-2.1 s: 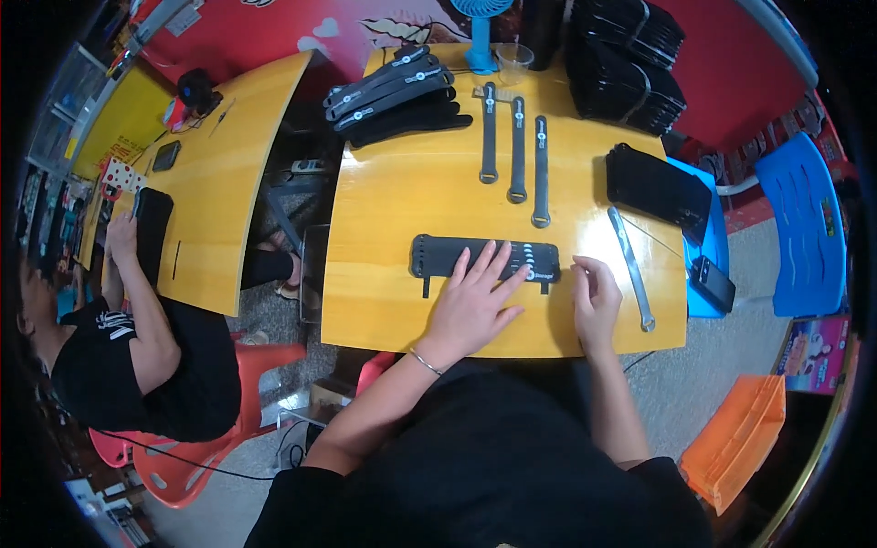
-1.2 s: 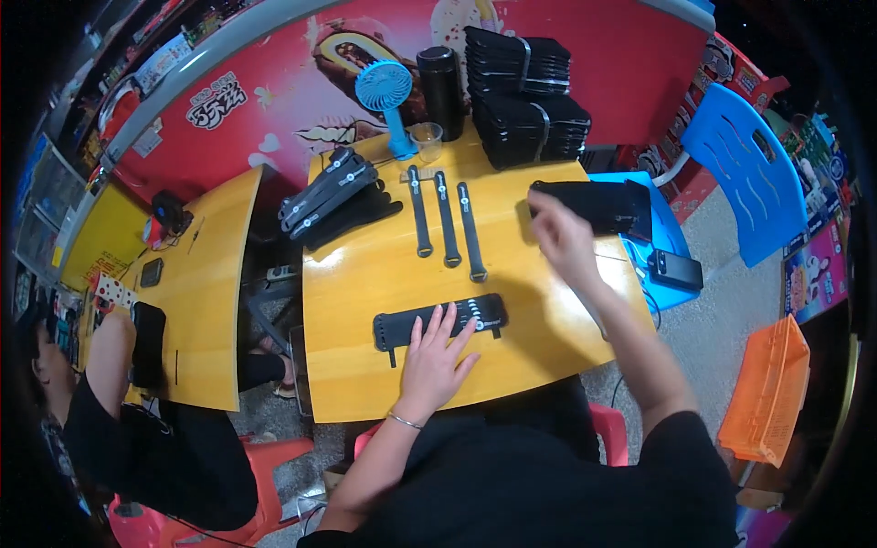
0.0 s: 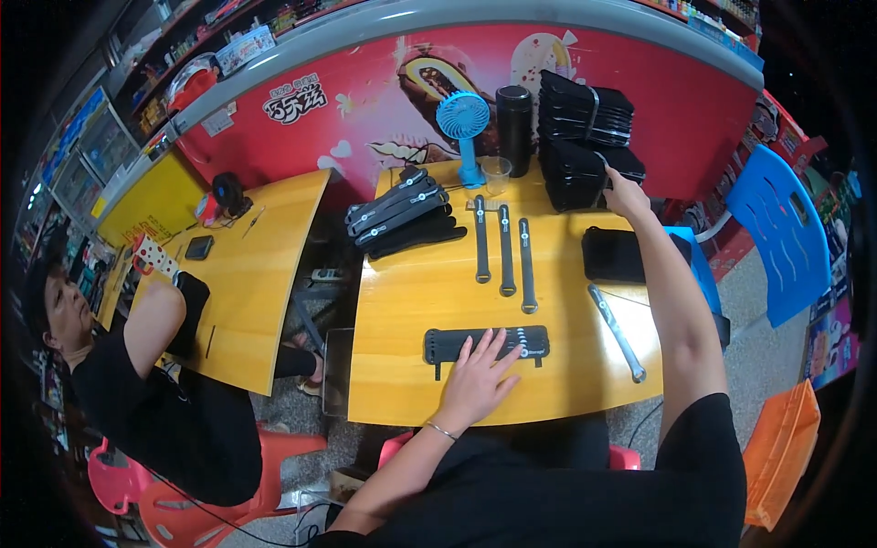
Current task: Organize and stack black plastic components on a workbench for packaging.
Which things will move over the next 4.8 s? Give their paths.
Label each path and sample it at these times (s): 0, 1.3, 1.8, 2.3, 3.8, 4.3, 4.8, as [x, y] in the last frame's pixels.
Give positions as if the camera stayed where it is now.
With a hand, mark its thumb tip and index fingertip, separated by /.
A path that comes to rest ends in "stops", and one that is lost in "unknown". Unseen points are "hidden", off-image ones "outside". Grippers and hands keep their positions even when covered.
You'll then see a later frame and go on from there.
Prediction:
right hand: [611, 187]/[613, 161] [563, 317]/[566, 314] stops

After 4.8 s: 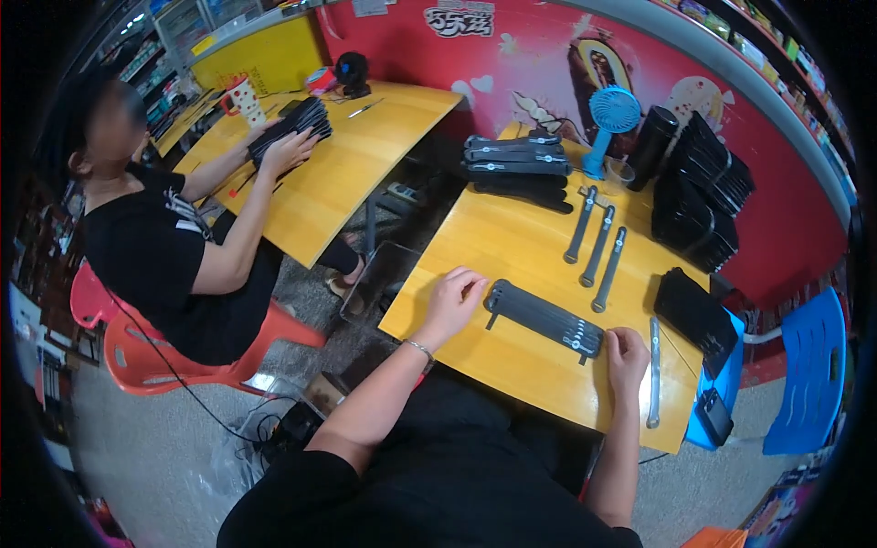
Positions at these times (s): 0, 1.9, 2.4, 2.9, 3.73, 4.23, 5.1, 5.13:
right hand: [612, 331]/[615, 330] [606, 328]/[608, 327] [606, 328]/[608, 328] [606, 328]/[608, 328] [623, 320]/[623, 322] [641, 315]/[639, 314] [704, 253]/[710, 228] [704, 251]/[710, 226]

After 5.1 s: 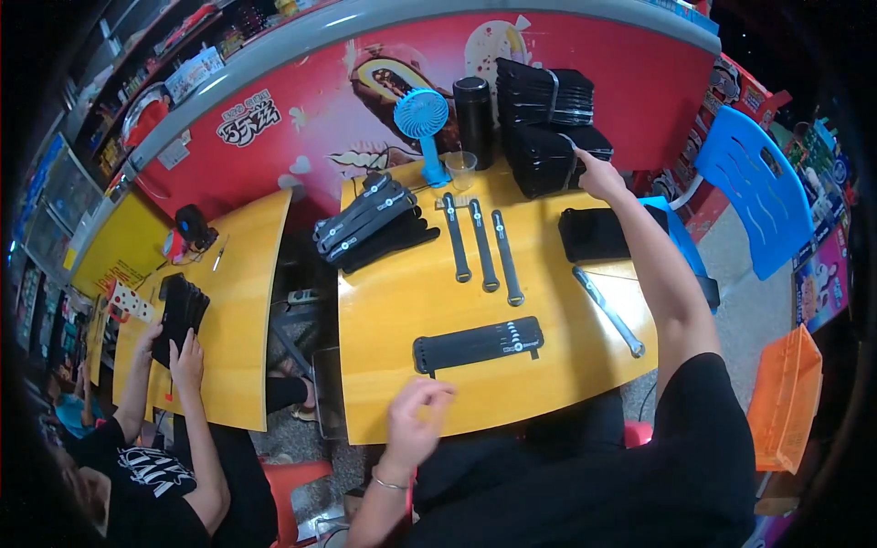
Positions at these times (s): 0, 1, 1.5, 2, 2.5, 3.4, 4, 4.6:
right hand: [590, 174]/[582, 148] [603, 271]/[595, 263] [592, 416]/[584, 412] [589, 479]/[583, 476] [580, 433]/[578, 430] [547, 353]/[547, 353] stops

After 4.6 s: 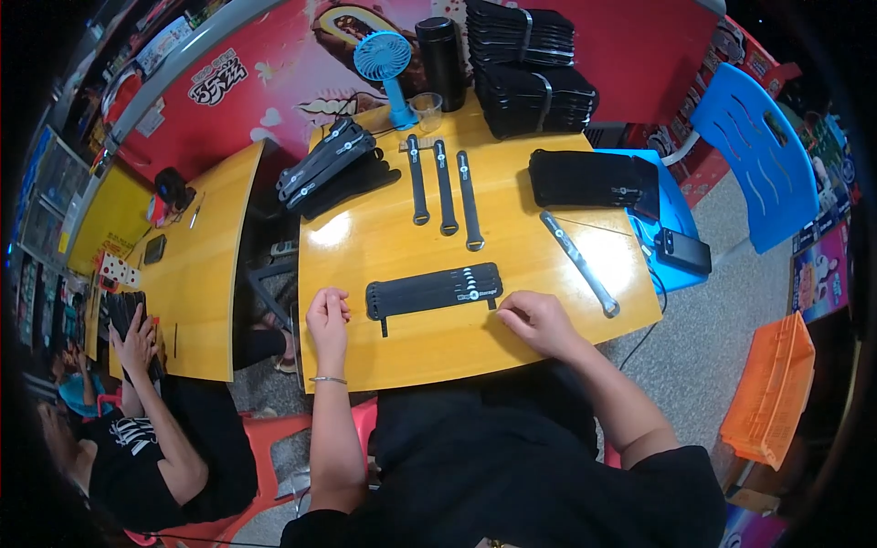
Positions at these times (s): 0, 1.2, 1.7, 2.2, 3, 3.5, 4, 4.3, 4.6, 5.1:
black strap with white logo and buckle: [580, 262] [580, 262] [580, 262] [580, 262] [580, 262] [580, 262] [578, 261] [568, 292] [571, 309] [592, 331]

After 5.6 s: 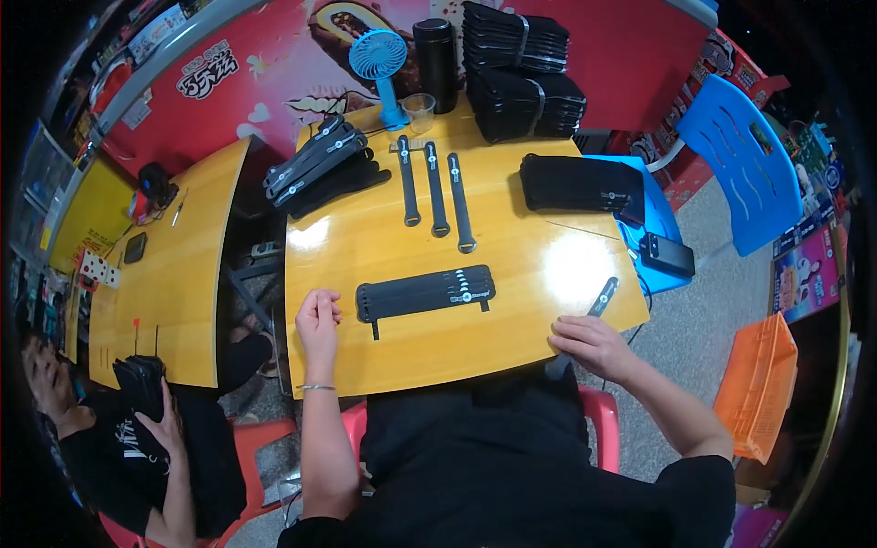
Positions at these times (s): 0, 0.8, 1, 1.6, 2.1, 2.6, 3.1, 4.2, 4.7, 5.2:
black strap with white logo and buckle: [586, 326] [606, 135] [605, 139] [600, 137] [591, 133] [595, 133] hidden hidden [586, 120] hidden
left hand: [328, 288]/[341, 296] [330, 297]/[341, 304] [331, 296]/[341, 303] [332, 297]/[341, 303] [332, 296]/[339, 302] [332, 297]/[341, 303] [333, 297]/[340, 303] [537, 110]/[538, 89] stops
right hand: [570, 352]/[562, 335] [554, 83]/[569, 95] [548, 92]/[571, 100] [548, 87]/[566, 99] [553, 83]/[562, 99] [554, 77]/[562, 93] [553, 93]/[558, 86] [547, 91]/[547, 88] [568, 55]/[562, 70] [561, 118]/[560, 113]

